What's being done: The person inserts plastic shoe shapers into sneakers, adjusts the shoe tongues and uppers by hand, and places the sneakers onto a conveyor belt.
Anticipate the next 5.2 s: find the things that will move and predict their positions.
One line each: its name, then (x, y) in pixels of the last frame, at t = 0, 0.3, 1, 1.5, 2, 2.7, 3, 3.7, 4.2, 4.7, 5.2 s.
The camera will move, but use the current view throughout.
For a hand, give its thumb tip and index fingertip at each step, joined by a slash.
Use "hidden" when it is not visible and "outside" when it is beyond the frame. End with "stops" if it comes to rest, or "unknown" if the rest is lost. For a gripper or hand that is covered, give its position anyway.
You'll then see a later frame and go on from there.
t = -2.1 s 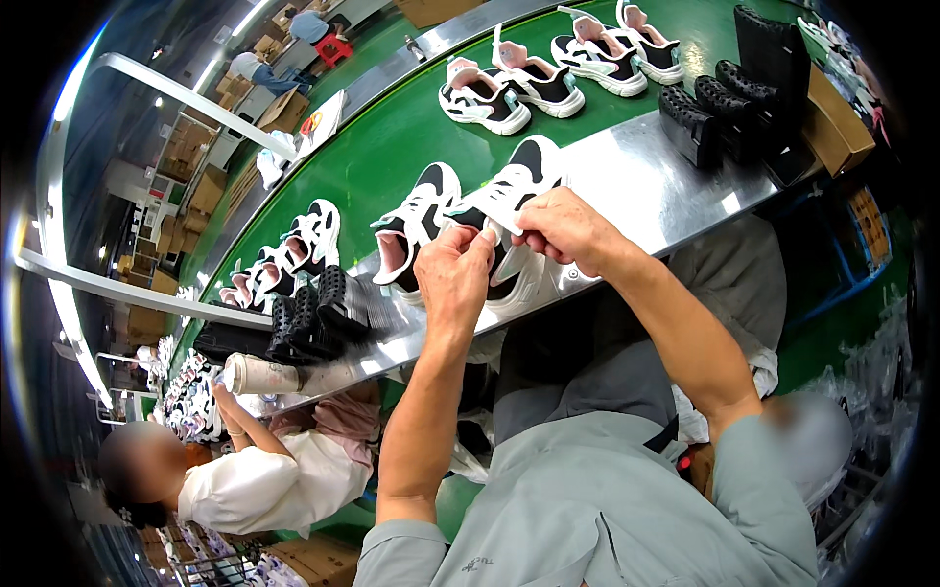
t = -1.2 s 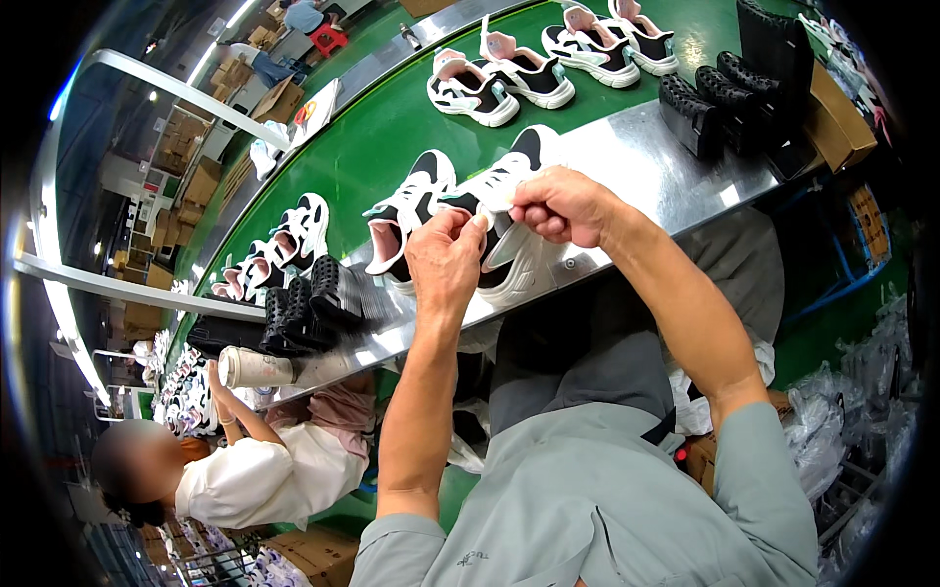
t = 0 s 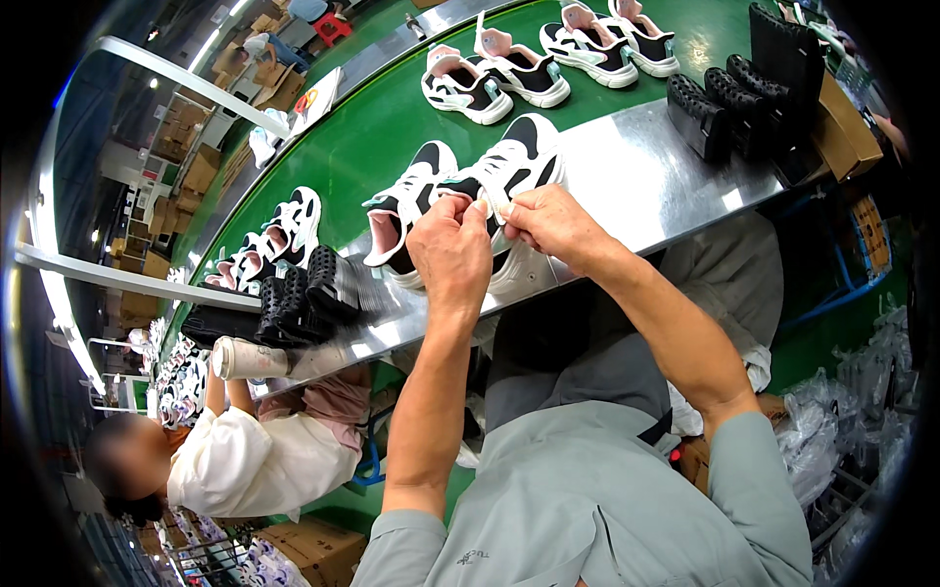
white and black sneaker with pink lining: (508, 188) (502, 199) (475, 197) (431, 158) (378, 172) (349, 184) stops
white and black sneaker with pink lining: (407, 205) (407, 205) (411, 214) (375, 174) (338, 200) (314, 216) stops
white and black sneaker with pink lining: (524, 73) (524, 73) (524, 73) (524, 73) (524, 73) (506, 58) (554, 110) (568, 163) (561, 179) (597, 188) (615, 176)
white and black sneaker with pink lining: (466, 88) (466, 88) (466, 88) (466, 88) (466, 88) (453, 111) (459, 151) (461, 199) stops
black perforated plastic shoe shaper: hidden hidden hidden hidden hidden hidden hidden (763, 85) (620, 151) (607, 166) hidden
left hand: (478, 203)/(474, 211) (476, 224)/(473, 211) (411, 255)/(423, 226) (428, 176)/(409, 173) (377, 203)/(352, 185) (530, 94)/(501, 104) (530, 191)/(503, 177) (486, 144)/(477, 139) (519, 127)/(510, 145) (577, 138)/(578, 145) (590, 126)/(588, 121)
right hand: (503, 212)/(511, 241) (525, 215)/(550, 225) (488, 184)/(499, 183) (610, 201)/(620, 175) (620, 207)/(626, 192) (611, 207)/(617, 193) (683, 174)/(689, 165) (772, 96)/(791, 97) (659, 147)/(687, 153) (615, 170)/(648, 155) (608, 167)/(621, 156)

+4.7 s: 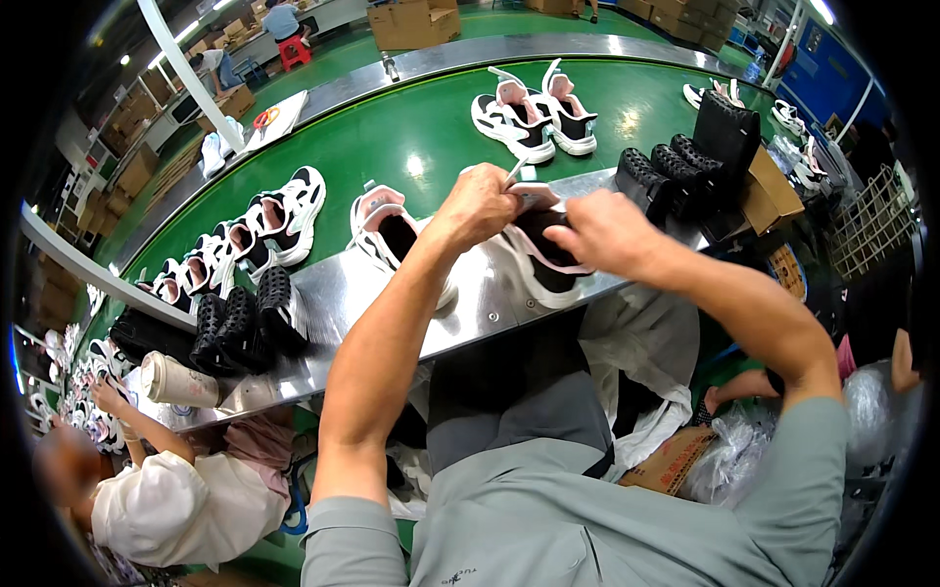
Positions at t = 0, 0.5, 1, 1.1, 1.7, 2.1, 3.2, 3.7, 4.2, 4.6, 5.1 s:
white and black sneaker with pink lining: (538, 249) (549, 240) (520, 234) (531, 234) (525, 214) stops
white and black sneaker with pink lining: (397, 242) (397, 242) (397, 242) (397, 242) (397, 242) (397, 242) (397, 242) (467, 258) (489, 258) (496, 260) (491, 254)
black perforated plastic shoe shaper: hidden hidden hidden hidden (206, 338) (211, 324) (496, 270) (497, 227) hidden hidden hidden
left hand: (517, 203)/(517, 209) (530, 193)/(527, 188) (520, 235)/(492, 210) (525, 252)/(501, 217) (341, 279)/(323, 262) (209, 339)/(200, 341) (457, 201)/(453, 196) (471, 190)/(452, 203) (471, 195)/(477, 201) (496, 201)/(499, 205) (486, 249)/(457, 230)
right hand: (549, 235)/(579, 223) (539, 231)/(551, 222) (533, 226)/(547, 221) (541, 229)/(554, 224) (552, 208)/(574, 200) (520, 251)/(526, 249) (515, 299)/(548, 265) (515, 225)/(531, 205) (496, 257)/(517, 227) (493, 248)/(502, 234) (493, 235)/(491, 228)

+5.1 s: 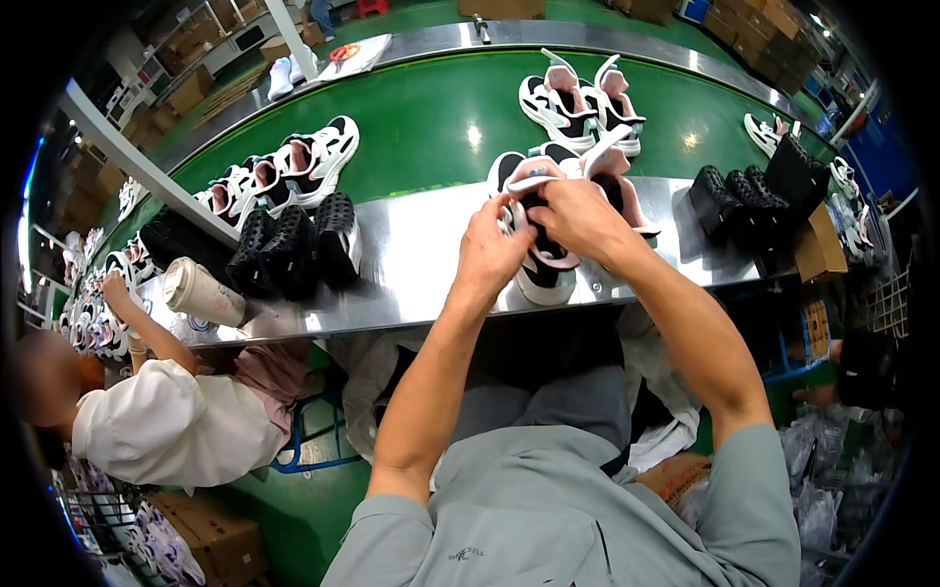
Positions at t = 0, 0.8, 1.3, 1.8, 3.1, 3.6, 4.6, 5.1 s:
white and black sneaker with pink lining: (609, 198) (609, 198) (565, 165) (450, 122) (408, 130) stops
white and black sneaker with pink lining: (535, 232) (539, 214) (502, 156) (391, 124) (359, 142) stops
white and black sneaker with pink lining: (617, 112) (617, 112) (617, 112) (617, 112) (617, 112) (582, 227) (637, 234) (628, 227)
white and black sneaker with pink lining: (558, 109) (558, 109) (558, 109) (558, 109) (555, 211) (533, 212) stops
black perforated plastic shoe shaper: hidden hidden hidden (772, 189) (762, 194) (739, 158) (633, 217) hidden
left hand: (529, 227)/(504, 202) (575, 292)/(585, 253) (544, 218)/(541, 197) (487, 146)/(488, 112) (549, 208)/(548, 155) (579, 169)/(564, 184) (642, 181)/(643, 184) (625, 220)/(606, 182)
right hand: (539, 215)/(538, 208) (656, 178)/(664, 190) (627, 250)/(641, 237) (623, 260)/(637, 245) (770, 202)/(785, 203) (759, 184)/(764, 185) (644, 228)/(648, 215) (648, 217)/(654, 213)

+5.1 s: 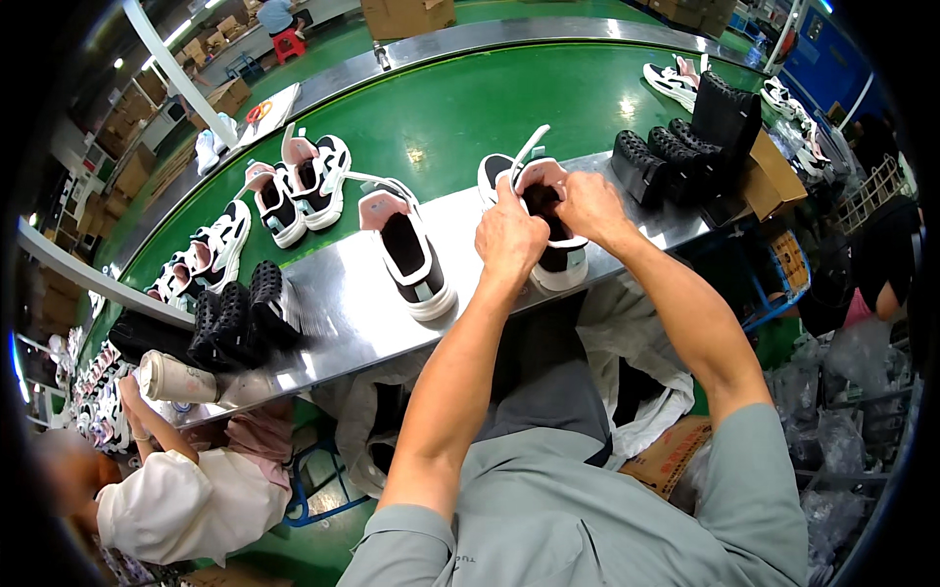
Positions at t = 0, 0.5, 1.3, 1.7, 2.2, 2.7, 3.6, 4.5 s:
white and black sneaker with pink lining: (540, 225) (510, 222) stops
white and black sneaker with pink lining: (407, 251) (435, 217) (421, 217) (421, 217) (421, 217) (442, 229) (463, 246) (432, 250)
black perforated plastic shoe shaper: (204, 323) (204, 323) (202, 315) (420, 262) (452, 311) (478, 242) hidden hidden
left hand: (532, 219)/(505, 184) (485, 251)/(458, 243) (206, 329)/(189, 330) (416, 338)/(382, 304) (424, 228)/(423, 218) (426, 178)/(401, 169) (436, 194)/(437, 202) (405, 241)/(400, 220)
right hand: (562, 207)/(569, 200) (519, 217)/(529, 207) (544, 260)/(545, 253) (442, 300)/(431, 271) (474, 346)/(511, 285) (506, 253)/(537, 243) (468, 241)/(478, 225) (424, 232)/(392, 194)

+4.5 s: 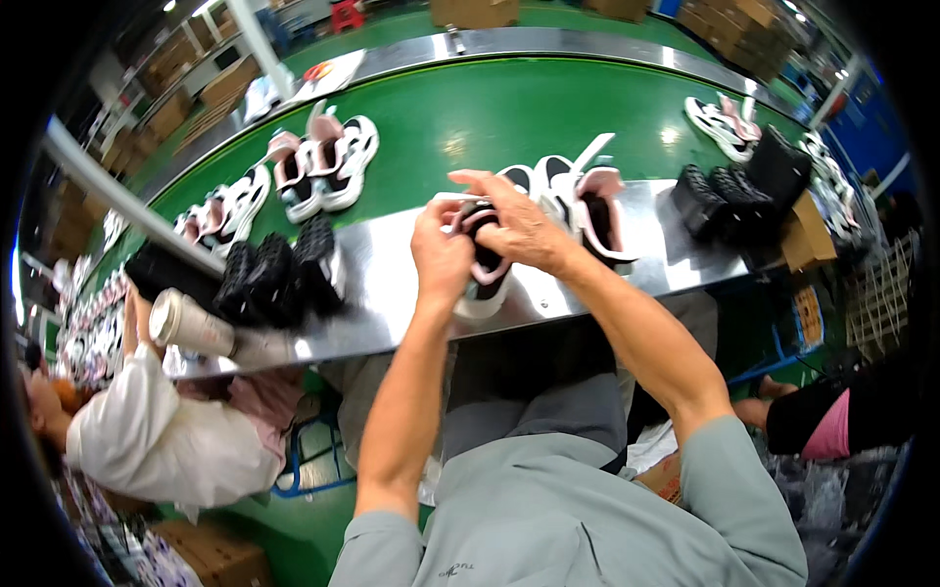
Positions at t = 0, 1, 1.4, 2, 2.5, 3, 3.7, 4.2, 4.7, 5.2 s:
white and black sneaker with pink lining: (590, 210) (590, 210) (590, 210) (590, 210) (590, 210) (590, 210) (577, 238) (581, 238) (567, 226) (571, 231)
white and black sneaker with pink lining: (486, 242) (470, 318) (499, 345) (526, 372) (508, 391) (469, 298) (464, 222) stops
left hand: (461, 228)/(460, 205) (468, 342)/(458, 330) (453, 388)/(444, 334) (481, 390)/(515, 328) (472, 390)/(523, 340) (422, 319)/(416, 305) (554, 215)/(537, 189) (561, 236)/(572, 228) (550, 236)/(528, 235) (540, 236)/(528, 242)
right hand: (488, 222)/(462, 178) (520, 231)/(495, 240) (561, 393)/(570, 370) (553, 395)/(555, 388) (528, 402)/(541, 392) (635, 221)/(647, 210) (587, 226)/(579, 204) (580, 246)/(589, 250) (575, 238)/(569, 245) (578, 188)/(581, 201)

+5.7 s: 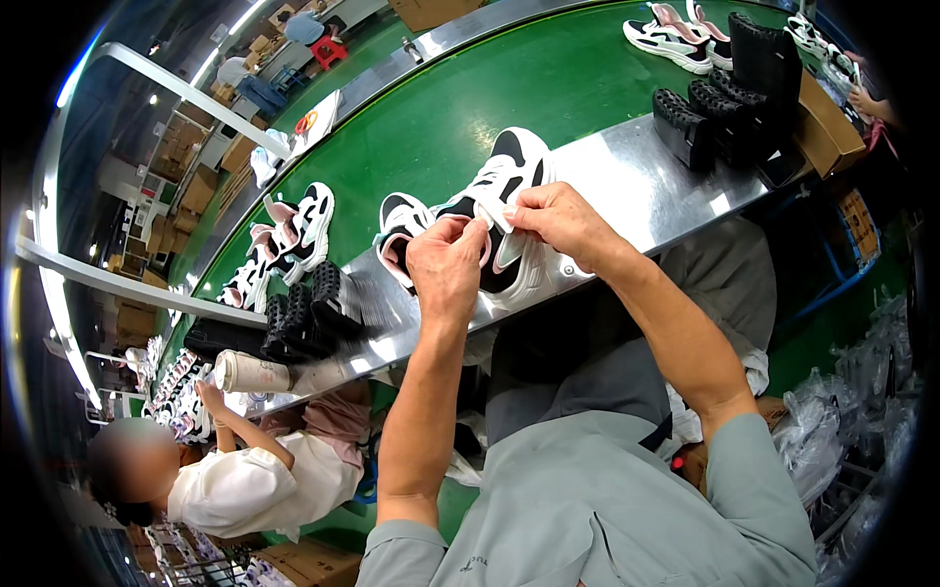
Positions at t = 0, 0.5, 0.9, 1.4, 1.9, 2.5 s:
white and black sneaker with pink lining: (502, 205) (489, 222) (479, 229) (460, 219) (474, 214) (406, 168)
white and black sneaker with pink lining: (402, 239) (402, 239) (420, 251) (405, 234) (415, 219) (365, 196)
left hand: (478, 220)/(480, 230) (501, 234)/(488, 237) (443, 287)/(426, 275) (485, 281)/(465, 250) (480, 264)/(460, 253) (519, 192)/(512, 164)
right hand: (504, 210)/(518, 233) (517, 228)/(534, 229) (486, 221)/(505, 215) (479, 201)/(475, 173) (527, 203)/(531, 176) (571, 233)/(589, 198)

